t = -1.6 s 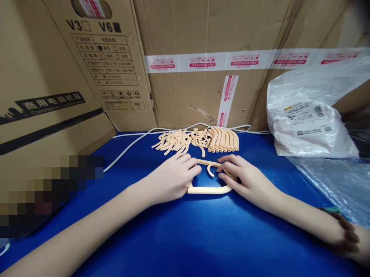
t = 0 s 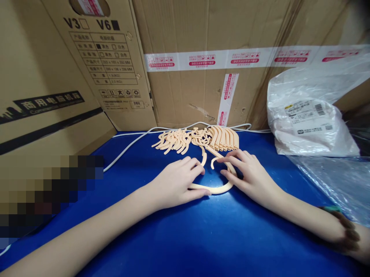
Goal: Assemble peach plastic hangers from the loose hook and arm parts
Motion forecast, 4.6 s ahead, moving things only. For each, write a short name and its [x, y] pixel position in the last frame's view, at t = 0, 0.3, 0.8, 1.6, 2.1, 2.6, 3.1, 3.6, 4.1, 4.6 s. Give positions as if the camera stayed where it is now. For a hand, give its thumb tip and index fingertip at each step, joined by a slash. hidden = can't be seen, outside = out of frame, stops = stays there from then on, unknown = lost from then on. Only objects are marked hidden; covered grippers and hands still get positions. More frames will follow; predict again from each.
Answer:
left hand: [210, 194]/[203, 178] [213, 196]/[206, 180] [215, 197]/[208, 176] [212, 193]/[209, 172] [210, 190]/[202, 181] [209, 189]/[203, 180] [209, 189]/[204, 181] [206, 182]/[203, 172] [199, 175]/[193, 171] [203, 174]/[195, 171]
right hand: [224, 171]/[217, 164] [226, 167]/[219, 163] [229, 167]/[219, 163] [224, 168]/[218, 161] [224, 169]/[218, 161] [224, 171]/[217, 165] [224, 172]/[218, 169] [224, 175]/[215, 170] [223, 177]/[215, 174] [221, 181]/[212, 177]

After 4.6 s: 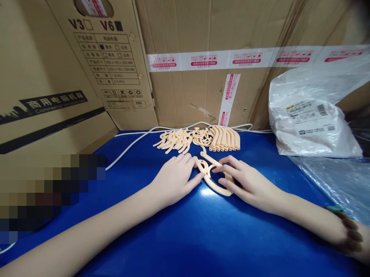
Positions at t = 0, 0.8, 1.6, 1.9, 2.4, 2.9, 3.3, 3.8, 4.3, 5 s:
peach folding hanger with hook: [214, 177] [202, 182] [195, 175] [193, 174] [192, 173] [190, 174] stops
small curved peach hanger arm: hidden hidden hidden hidden hidden hidden [164, 144] [165, 143] [165, 123] [215, 163]
left hand: [204, 173]/[196, 170] [200, 175]/[196, 168] [198, 171]/[202, 164] [195, 169]/[202, 164] [191, 168]/[200, 163] [188, 160]/[194, 155] [168, 146]/[161, 150] [171, 151]/[165, 153] [165, 133]/[164, 141] [204, 176]/[198, 183]
right hand: [222, 181]/[213, 176] [220, 207]/[203, 183] [222, 176]/[216, 169] [222, 178]/[217, 174] [221, 179]/[216, 177] [221, 181]/[217, 180] [221, 180]/[216, 180] [222, 180]/[217, 180] [222, 180]/[217, 179] [222, 183]/[211, 158]

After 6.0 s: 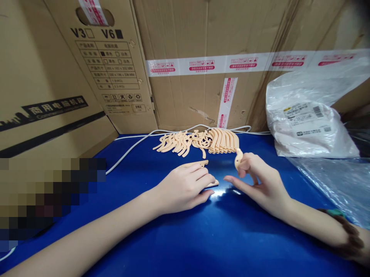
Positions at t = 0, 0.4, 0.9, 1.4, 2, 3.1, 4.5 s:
small curved peach hanger arm: [239, 162] [231, 174] [226, 176] [224, 175] [224, 179] stops
left hand: [214, 192]/[213, 186] [210, 189]/[210, 181] [209, 190]/[211, 183] [209, 184]/[207, 183] [209, 183]/[207, 183] [211, 184]/[211, 183] [212, 187]/[211, 186]
right hand: [228, 177]/[240, 179] [227, 178]/[224, 171] [223, 178]/[219, 176] [223, 178]/[217, 175] [222, 183]/[220, 184] [221, 181]/[215, 176] [223, 183]/[215, 181]

